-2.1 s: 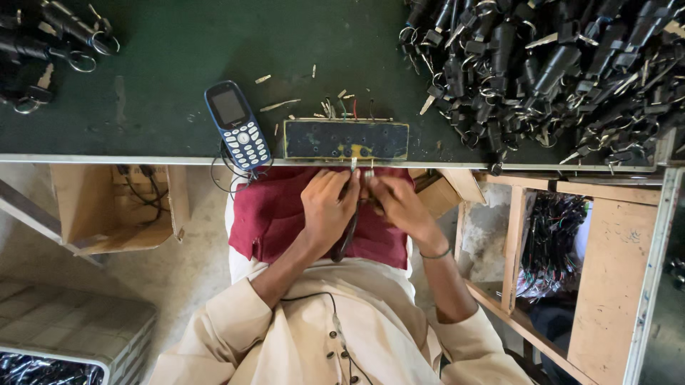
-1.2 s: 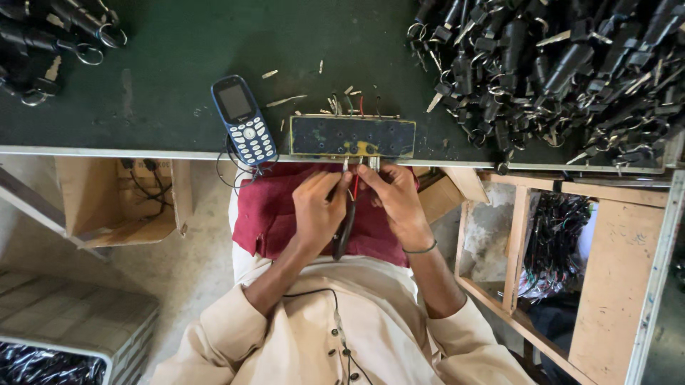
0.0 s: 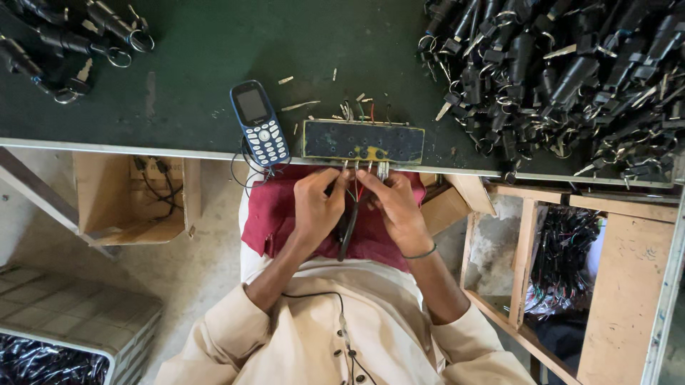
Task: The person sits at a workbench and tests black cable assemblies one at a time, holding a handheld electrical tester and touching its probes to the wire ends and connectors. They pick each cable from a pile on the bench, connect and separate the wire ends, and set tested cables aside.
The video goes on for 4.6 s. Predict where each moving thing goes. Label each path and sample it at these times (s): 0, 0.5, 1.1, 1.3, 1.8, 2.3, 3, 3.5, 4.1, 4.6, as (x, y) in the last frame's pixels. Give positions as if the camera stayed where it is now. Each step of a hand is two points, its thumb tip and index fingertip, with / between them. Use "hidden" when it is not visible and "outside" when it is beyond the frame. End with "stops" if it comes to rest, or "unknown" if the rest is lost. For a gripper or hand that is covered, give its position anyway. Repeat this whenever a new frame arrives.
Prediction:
black ignition switch cable with keys: (348, 228) (349, 227) (358, 184) (355, 186) (357, 205) (414, 223) (409, 225) (387, 218) (383, 207) (389, 214)
left hand: (345, 175)/(342, 183) (345, 174)/(340, 184) (365, 178)/(378, 179) (363, 182)/(377, 179) (356, 177)/(370, 178) (363, 206)/(356, 188) (399, 237)/(397, 223) (396, 232)/(394, 206) (389, 221)/(385, 192) (397, 229)/(392, 199)
right hand: (363, 172)/(360, 175) (362, 172)/(361, 173) (416, 168)/(387, 182) (366, 215)/(355, 192) (372, 214)/(353, 194) (437, 213)/(438, 213) (425, 239)/(423, 231) (553, 187)/(549, 176) (431, 191)/(423, 176) (443, 187)/(435, 167)

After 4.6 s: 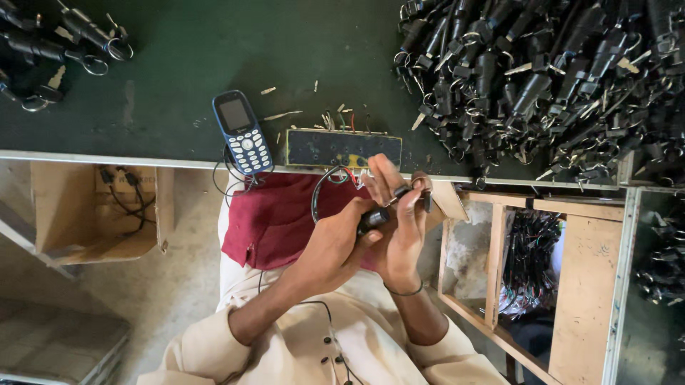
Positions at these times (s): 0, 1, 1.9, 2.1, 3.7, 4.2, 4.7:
black ignition switch cable with keys: (370, 219) (375, 217) (365, 211) (371, 219) (76, 41) (87, 36) (87, 36)
left hand: (378, 234)/(373, 205) (378, 232)/(376, 208) (365, 223)/(366, 197) (367, 235)/(368, 210) (107, 65)/(101, 39) (131, 115)/(132, 64) (296, 192)/(314, 180)
right hand: (420, 192)/(412, 174) (422, 194)/(417, 173) (389, 210)/(394, 184) (405, 223)/(417, 186) outside outside outside

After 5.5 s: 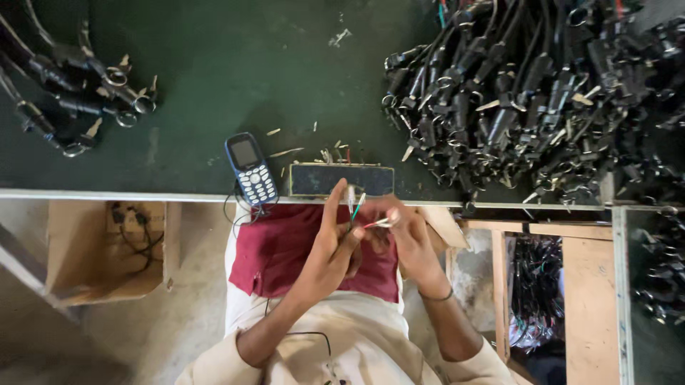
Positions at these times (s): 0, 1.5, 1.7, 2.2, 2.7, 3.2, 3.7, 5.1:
black ignition switch cable with keys: (356, 230) (355, 261) (353, 267) (353, 271) (354, 261) (359, 261) (358, 261) (346, 266)
left hand: (358, 229)/(339, 183) (371, 250)/(368, 251) (370, 247)/(370, 252) (370, 251)/(369, 255) (359, 246)/(354, 252) (363, 254)/(366, 251) (360, 250)/(359, 249) (344, 223)/(343, 213)
right hand: (393, 208)/(373, 214) (374, 233)/(362, 230) (381, 230)/(364, 227) (371, 236)/(358, 232) (364, 240)/(353, 235) (377, 243)/(370, 235) (369, 244)/(361, 239) (359, 217)/(355, 235)

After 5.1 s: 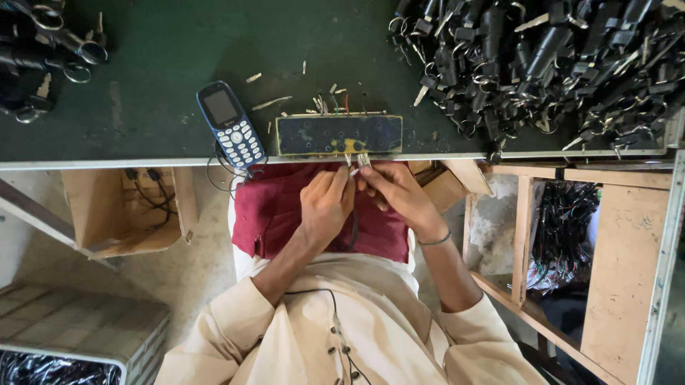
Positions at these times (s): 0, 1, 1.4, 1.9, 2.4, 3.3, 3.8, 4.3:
black ignition switch cable with keys: (353, 225) (348, 228) (346, 229) (351, 227) (339, 224) (342, 210) (352, 209) (420, 206)
left hand: (350, 178)/(348, 167) (350, 174)/(349, 167) (343, 168)/(341, 165) (338, 176)/(337, 176) (325, 166)/(323, 173) (338, 168)/(350, 180) (344, 162)/(360, 170) (324, 189)/(314, 175)
right hand: (366, 171)/(363, 190) (369, 176)/(362, 194) (356, 169)/(351, 176) (355, 168)/(351, 172) (354, 167)/(349, 166) (386, 165)/(380, 174) (357, 204)/(350, 196) (426, 224)/(431, 215)

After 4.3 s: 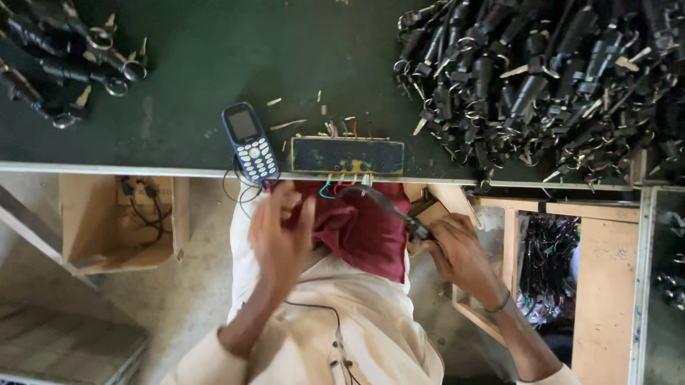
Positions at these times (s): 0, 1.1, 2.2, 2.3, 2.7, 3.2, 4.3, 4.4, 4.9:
black ignition switch cable with keys: (415, 229) (383, 226) (372, 222) (371, 220) (369, 220) (225, 246) outside outside outside
maroon cloth: (337, 227) (337, 227) (337, 227) (337, 227) (337, 227) (337, 227) (336, 230) (335, 238) (323, 239)
left hand: (328, 207)/(319, 194) (377, 243)/(376, 220) (372, 238)/(371, 211) (370, 237)/(368, 211) (360, 237)/(363, 203) (274, 286)/(303, 231) (294, 264)/(295, 249) (284, 275)/(286, 265) outside
right hand: (420, 246)/(426, 237) (405, 239)/(404, 222) (429, 189)/(387, 190) (424, 193)/(384, 191) (403, 210)/(362, 198) (481, 210)/(453, 203) (387, 264)/(369, 252) (388, 277)/(366, 266) (383, 224)/(391, 202)

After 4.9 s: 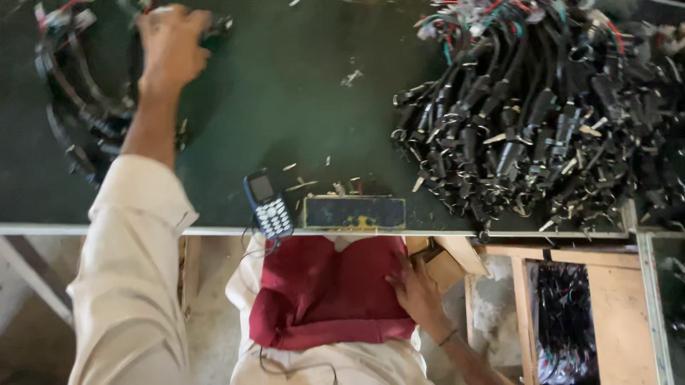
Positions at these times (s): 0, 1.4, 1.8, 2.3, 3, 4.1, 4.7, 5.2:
black ignition switch cable with keys: (205, 30) (168, 114) stops
black ignition switch cable with keys: hidden (535, 129) (362, 253) (359, 277) (358, 290) stops
left hand: (212, 40)/(211, 1) (343, 285)/(358, 274) (369, 227)/(380, 210) (361, 263)/(372, 262) (368, 278)/(375, 282) (365, 284)/(371, 284) (365, 294)/(370, 298) (372, 294)/(377, 300)
right hand: (390, 275)/(397, 253) (598, 69)/(558, 93) (369, 287)/(360, 267) (368, 264)/(367, 248) (377, 267)/(369, 263) (374, 277)/(373, 280) (373, 285)/(375, 290) (386, 283)/(386, 289)

